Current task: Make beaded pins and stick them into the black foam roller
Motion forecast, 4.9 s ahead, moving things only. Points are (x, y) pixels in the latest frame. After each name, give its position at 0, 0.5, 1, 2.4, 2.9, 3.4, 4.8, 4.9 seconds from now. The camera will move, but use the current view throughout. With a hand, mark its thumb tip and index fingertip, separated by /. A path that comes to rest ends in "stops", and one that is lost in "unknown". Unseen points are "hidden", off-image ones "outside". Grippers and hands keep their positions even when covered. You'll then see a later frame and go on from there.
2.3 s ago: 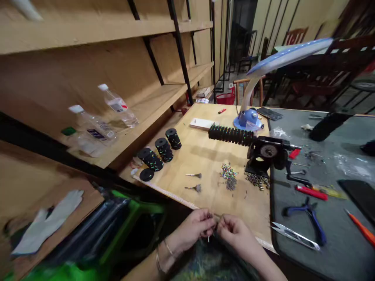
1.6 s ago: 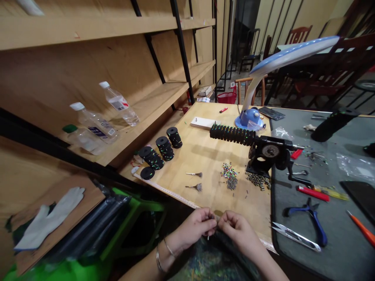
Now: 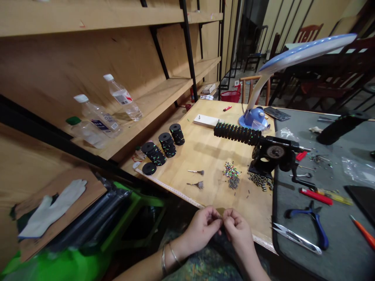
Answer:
left hand: (226, 220)/(220, 222) (222, 222)/(224, 223) (223, 221)/(223, 222) (213, 217)/(215, 219) (211, 213)/(213, 215) (211, 215)/(212, 209) (211, 215)/(213, 221) (211, 214)/(213, 220)
right hand: (220, 216)/(224, 220) (223, 211)/(225, 219) (223, 210)/(225, 220) (218, 218)/(220, 223) (215, 213)/(215, 217) (221, 216)/(224, 220) (216, 217)/(218, 225) (218, 216)/(220, 224)

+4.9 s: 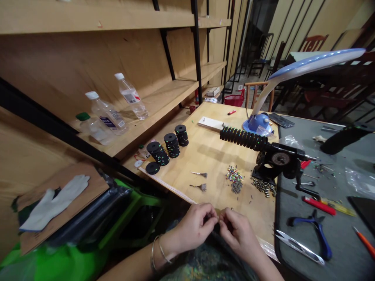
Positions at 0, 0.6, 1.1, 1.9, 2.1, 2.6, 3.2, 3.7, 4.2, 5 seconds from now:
small white-stemmed wire bead bundle: hidden hidden (202, 220) hidden hidden hidden hidden hidden (199, 169) (199, 169)
grey tufted bundle of wired beads: (202, 187) (202, 187) (202, 187) (202, 187) (202, 187) (202, 187) (202, 187) (202, 187) (203, 189) (215, 209)
left hand: (215, 218)/(217, 223) (215, 213)/(214, 217) (209, 205)/(205, 209) (216, 218)/(216, 223) (215, 216)/(214, 221) (225, 216)/(225, 210) (228, 215)/(228, 219) (196, 162)/(202, 160) (199, 193)/(205, 186) (221, 215)/(215, 214)
right hand: (222, 220)/(223, 228) (227, 218)/(228, 225) (234, 210)/(231, 214) (218, 227)/(215, 213) (217, 222)/(213, 220) (229, 208)/(228, 211) (230, 206)/(230, 208) (227, 208)/(226, 213) (225, 208)/(224, 214) (221, 210)/(219, 214)

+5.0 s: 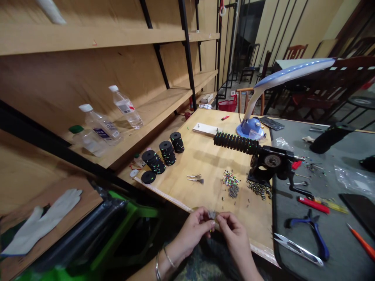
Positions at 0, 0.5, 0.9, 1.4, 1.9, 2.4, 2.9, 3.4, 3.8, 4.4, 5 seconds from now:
grey tufted bundle of wired beads: (212, 215) (211, 216) (204, 216) (201, 218) (200, 220) (200, 220) (201, 220) (201, 221) (202, 223) (207, 222) (207, 223)
left hand: (218, 222)/(212, 221) (217, 221)/(212, 218) (215, 220)/(211, 222) (213, 222)/(207, 225) (210, 224)/(206, 227) (210, 223)/(207, 227) (210, 223)/(208, 227) (212, 225)/(208, 227) (213, 225)/(208, 228) (218, 225)/(212, 229) (215, 227)/(209, 230)
right hand: (217, 217)/(217, 221) (218, 216)/(217, 221) (219, 217)/(220, 224) (217, 225)/(218, 234) (213, 222)/(216, 233) (212, 226)/(214, 237) (211, 225)/(213, 236) (211, 223)/(211, 232) (210, 221)/(212, 228) (217, 217)/(219, 222) (220, 213)/(223, 220)

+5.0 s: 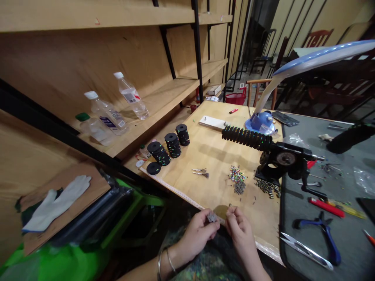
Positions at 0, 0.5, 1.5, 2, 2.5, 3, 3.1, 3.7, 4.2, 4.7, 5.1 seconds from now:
grey tufted bundle of wired beads: (212, 218) (202, 215) (181, 213) (192, 210) (189, 182) stops
silver thread snips: (306, 251) (306, 251) (306, 251) (306, 251) (306, 251) (306, 251) (306, 251) (290, 242) (296, 251) (251, 240) (248, 235)
left hand: (221, 222)/(214, 225) (216, 217)/(213, 220) (195, 225)/(194, 227) (212, 216)/(206, 219) (192, 185)/(192, 183) (224, 217)/(224, 206) (234, 225)/(233, 211) (237, 227)/(235, 235) (232, 228)/(233, 236) (232, 234)/(233, 240) (234, 237)/(235, 244)
right hand: (227, 209)/(228, 216) (215, 219)/(214, 223) (238, 188)/(230, 185) (219, 222)/(215, 201) (220, 210)/(220, 218) (230, 211)/(229, 213) (233, 213)/(231, 214) (294, 253)/(291, 242) (298, 256)/(296, 259) (260, 241)/(249, 255) (257, 237)/(248, 252)

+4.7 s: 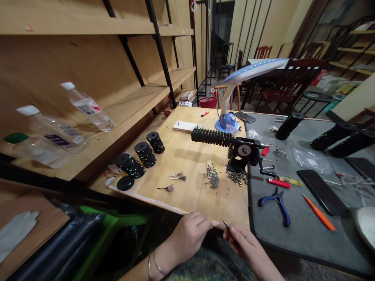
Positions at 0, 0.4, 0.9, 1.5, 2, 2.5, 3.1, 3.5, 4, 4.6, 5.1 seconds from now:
silver thread snips: (227, 227) (225, 224) (235, 223) (248, 214) stops
left hand: (208, 226)/(210, 232) (210, 228)/(211, 235) (209, 228)/(213, 234) (193, 212)/(194, 219) (159, 207)/(164, 210) (165, 229)/(168, 226) (171, 227)/(176, 212) stops
right hand: (230, 225)/(224, 241) (227, 222)/(223, 238) (234, 224)/(233, 233) (200, 220)/(191, 202) (184, 210)/(185, 217) (179, 214)/(179, 220) (183, 210)/(185, 217) (183, 209)/(185, 216) (187, 209)/(188, 216) (199, 212)/(200, 217) (203, 213)/(205, 221)

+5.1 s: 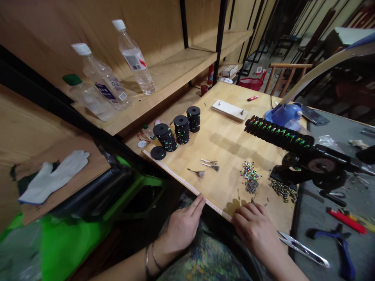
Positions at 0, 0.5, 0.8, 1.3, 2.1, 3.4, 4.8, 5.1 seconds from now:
left hand: (196, 213)/(205, 200) (197, 214)/(205, 198) (194, 211)/(204, 196) (191, 210)/(202, 196) (191, 210)/(201, 196) (219, 217)/(215, 220) (215, 206)/(214, 209) (213, 209)/(212, 211)
right hand: (235, 216)/(236, 224) (233, 215)/(233, 223) (233, 215)/(232, 222) (233, 215)/(231, 222) (234, 216)/(231, 221) (242, 211)/(234, 211) (239, 203)/(234, 205) (241, 208)/(239, 215)

